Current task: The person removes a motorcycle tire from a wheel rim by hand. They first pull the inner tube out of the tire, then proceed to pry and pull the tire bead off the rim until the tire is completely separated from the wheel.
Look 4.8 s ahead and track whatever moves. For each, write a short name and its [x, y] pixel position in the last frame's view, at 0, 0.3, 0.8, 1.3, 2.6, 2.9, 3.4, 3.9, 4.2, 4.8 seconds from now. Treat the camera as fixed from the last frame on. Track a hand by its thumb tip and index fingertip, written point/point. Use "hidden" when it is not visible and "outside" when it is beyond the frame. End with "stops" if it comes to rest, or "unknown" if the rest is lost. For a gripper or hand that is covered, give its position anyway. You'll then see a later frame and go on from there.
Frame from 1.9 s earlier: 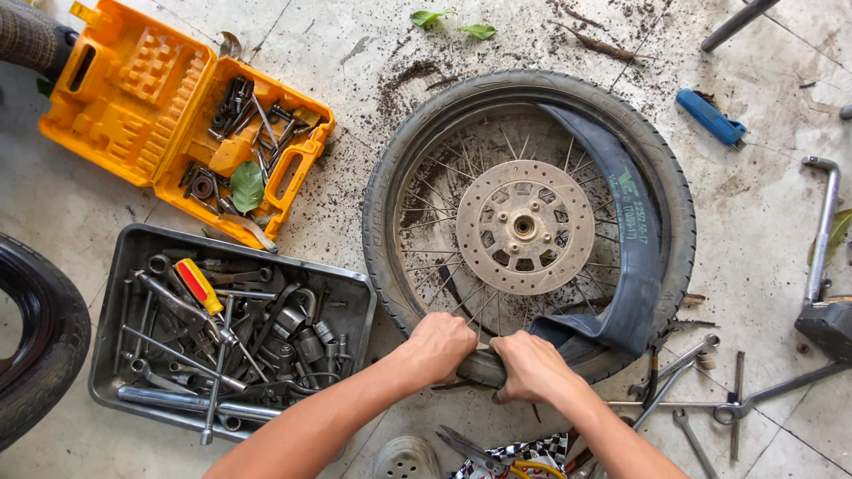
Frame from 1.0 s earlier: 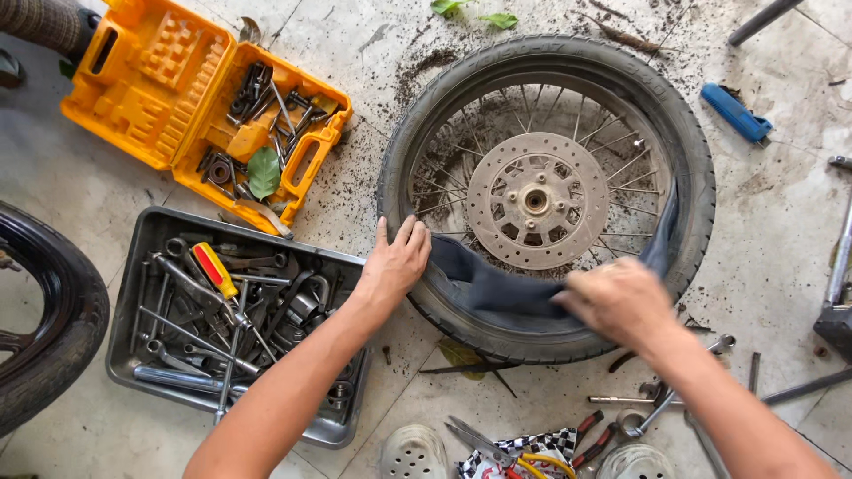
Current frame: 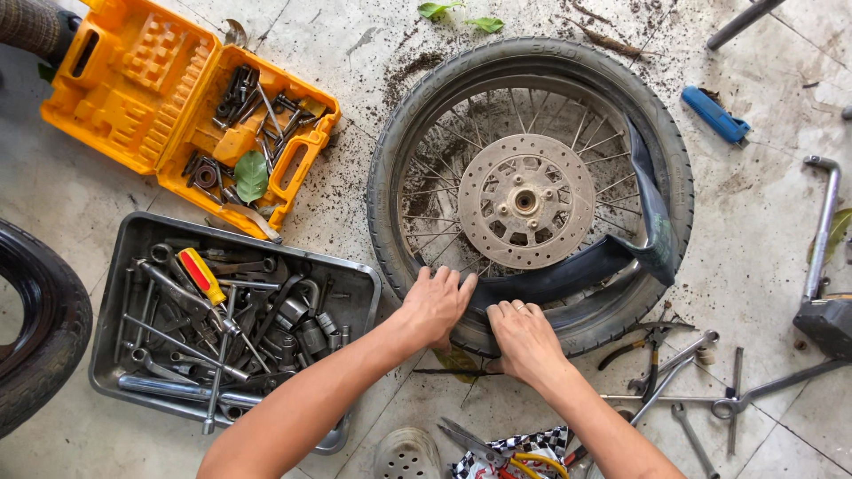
black rubber inner tube: [599, 259] [602, 254] [606, 245] [613, 251] [537, 306] [582, 280] [583, 263] [586, 273] [588, 285] [597, 282]
left hand: [441, 345]/[473, 274] [443, 336]/[471, 280] [446, 337]/[475, 305] [448, 326]/[454, 316] [476, 302]/[456, 262] [469, 302]/[473, 270] [496, 298]/[499, 279] [512, 306]/[521, 300] [503, 319]/[500, 318] [452, 338]/[466, 331]
right hand: [492, 370]/[496, 322] [510, 357]/[504, 337] [509, 362]/[492, 310] [509, 351]/[497, 308] [547, 314]/[570, 319] [514, 284]/[514, 286] [513, 374]/[520, 321] [527, 359]/[519, 338] [501, 370]/[502, 312] [501, 372]/[502, 340]

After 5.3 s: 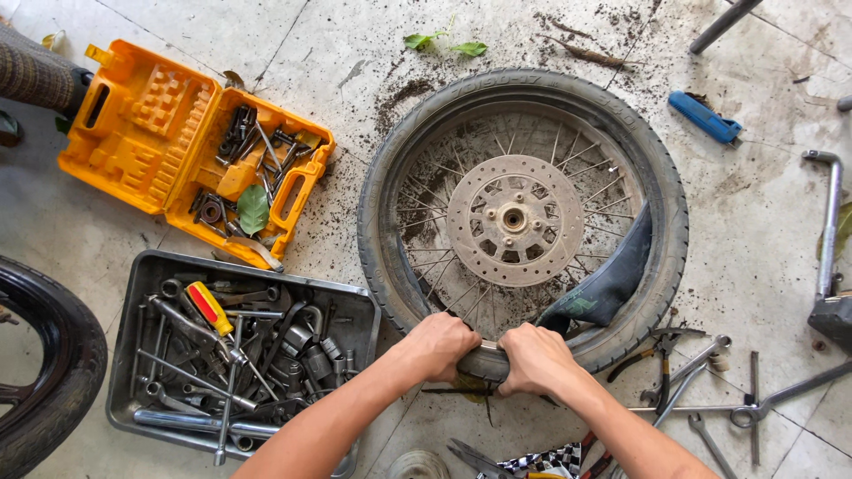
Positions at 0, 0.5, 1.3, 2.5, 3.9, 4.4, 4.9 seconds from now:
black rubber inner tube: [602, 293] [544, 311] [553, 312] [575, 319] [590, 319] [517, 332] hidden
left hand: [457, 368]/[462, 353] [474, 368]/[477, 299] [508, 305]/[497, 301] [507, 341]/[519, 334] [451, 353]/[463, 347] [484, 357]/[492, 319] [472, 361]/[477, 346]
right hand: [505, 392]/[513, 365] [535, 360]/[532, 337] [535, 381]/[531, 350] [530, 392]/[520, 331] [522, 393]/[515, 358] [559, 363]/[543, 329] [556, 376]/[533, 336]

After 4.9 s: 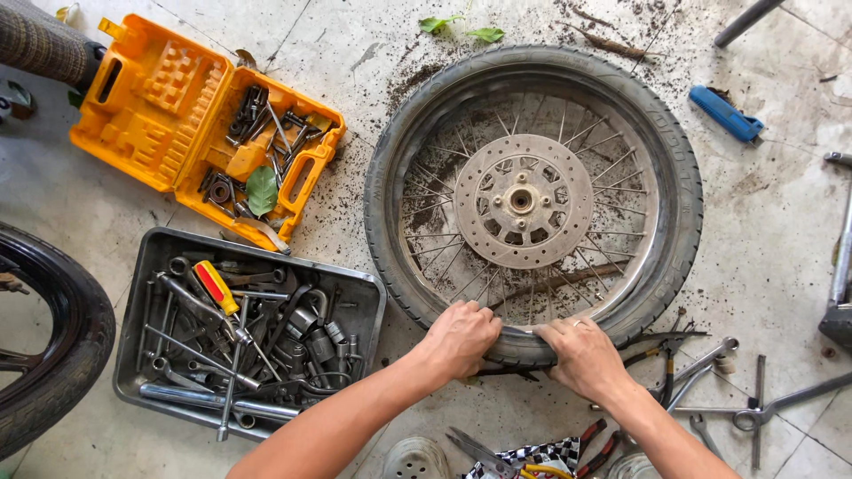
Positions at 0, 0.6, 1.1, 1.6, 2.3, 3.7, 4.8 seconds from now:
spoked motorcycle wheel with tire: [522, 201] [522, 201] [523, 202] [524, 200] [529, 212] [558, 280] [557, 294]
left hand: [476, 349]/[482, 334] [480, 369]/[483, 334] [489, 376]/[501, 333] [478, 358]/[496, 321] [392, 295]/[415, 278] [538, 208]/[538, 182] [571, 230]/[569, 182]
right hand: [560, 369]/[538, 328] [550, 369]/[545, 336] [533, 379]/[516, 330] [524, 383]/[527, 340] [567, 269]/[568, 252] [571, 160]/[564, 117] [598, 163]/[576, 124]

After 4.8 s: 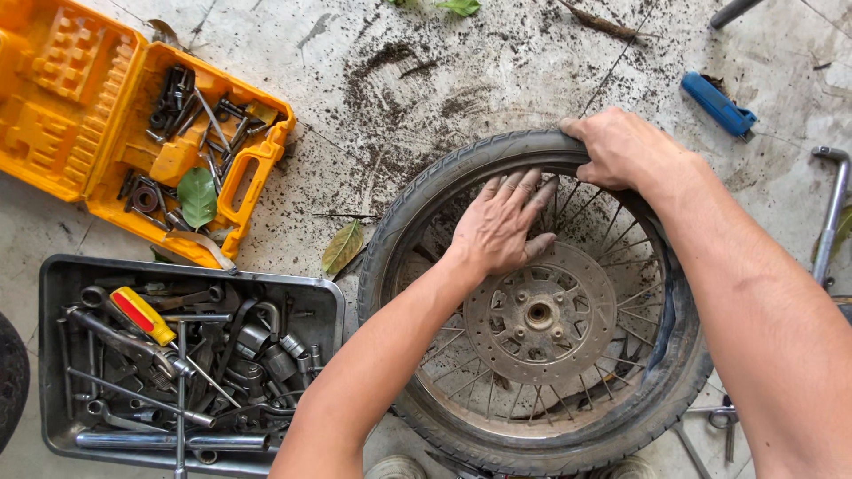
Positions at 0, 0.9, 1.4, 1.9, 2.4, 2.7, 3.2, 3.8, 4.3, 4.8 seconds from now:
spoked motorcycle wheel with tire: [539, 314] [542, 309] [542, 308] [541, 307] [542, 307] [539, 307] [542, 303] [544, 304] [537, 300] [543, 297]
left hand: [554, 242]/[551, 186] [576, 204]/[556, 168] [599, 200]/[562, 171] [589, 225]/[585, 180] [601, 215]/[592, 177] [615, 214]/[598, 174] [593, 205]/[601, 171] [636, 218]/[606, 176] [618, 235]/[613, 182] [588, 210]/[595, 156]
right hand: [585, 168]/[561, 121] [581, 167]/[567, 129] [624, 180]/[621, 127] [616, 179]/[599, 125] [641, 208]/[649, 145] [659, 198]/[653, 149] [626, 178]/[607, 121] [651, 219]/[671, 157] [639, 173]/[628, 132] [622, 198]/[629, 121]

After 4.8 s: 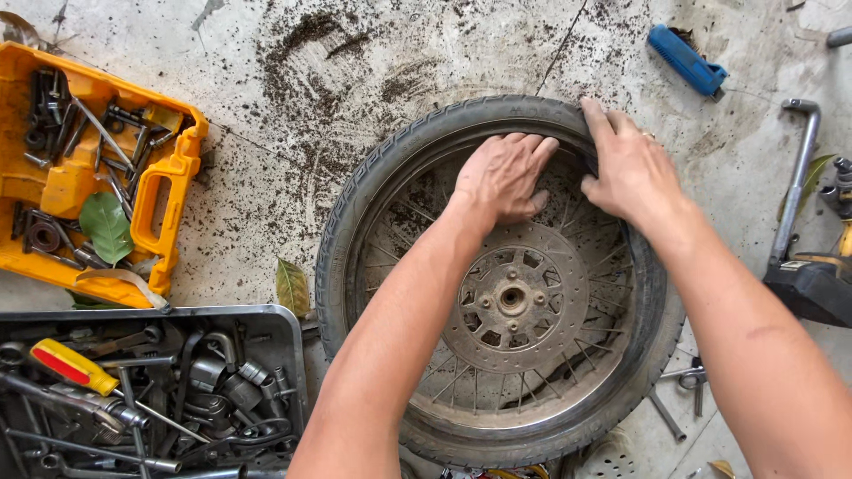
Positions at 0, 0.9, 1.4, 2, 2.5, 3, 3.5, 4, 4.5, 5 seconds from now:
left hand: [552, 198]/[556, 137] [557, 192]/[556, 157] [604, 204]/[572, 148] [587, 208]/[582, 147] [597, 206]/[588, 157] [581, 194]/[566, 142] [606, 215]/[594, 160] [603, 198]/[579, 160] [634, 258]/[636, 190] [604, 209]/[587, 148]
right hand: [586, 185]/[590, 99] [584, 160]/[561, 93] [626, 185]/[642, 139] [604, 168]/[594, 97] [641, 172]/[640, 135] [597, 168]/[591, 93] [647, 168]/[635, 134] [618, 199]/[625, 130] [656, 211]/[674, 166] [614, 159]/[602, 99]

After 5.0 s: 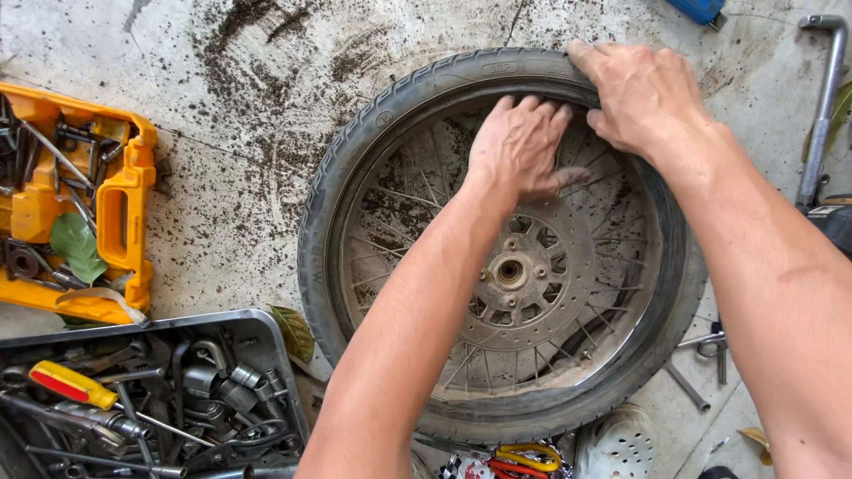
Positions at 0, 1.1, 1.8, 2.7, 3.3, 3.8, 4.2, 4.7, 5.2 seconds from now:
left hand: [589, 172]/[567, 104] [593, 170]/[591, 105] [610, 197]/[636, 152] [610, 163]/[613, 117] [606, 175]/[616, 108] [638, 158]/[614, 111] [640, 217]/[669, 154] [631, 183]/[644, 113] [652, 242]/[671, 162]
right hand: [597, 113]/[576, 45] [612, 122]/[585, 41] [650, 159]/[651, 88] [660, 171]/[692, 106] [634, 123]/[628, 58] [676, 186]/[701, 113] [689, 183]/[695, 108] [653, 148]/[670, 71] [691, 201]/[718, 139]

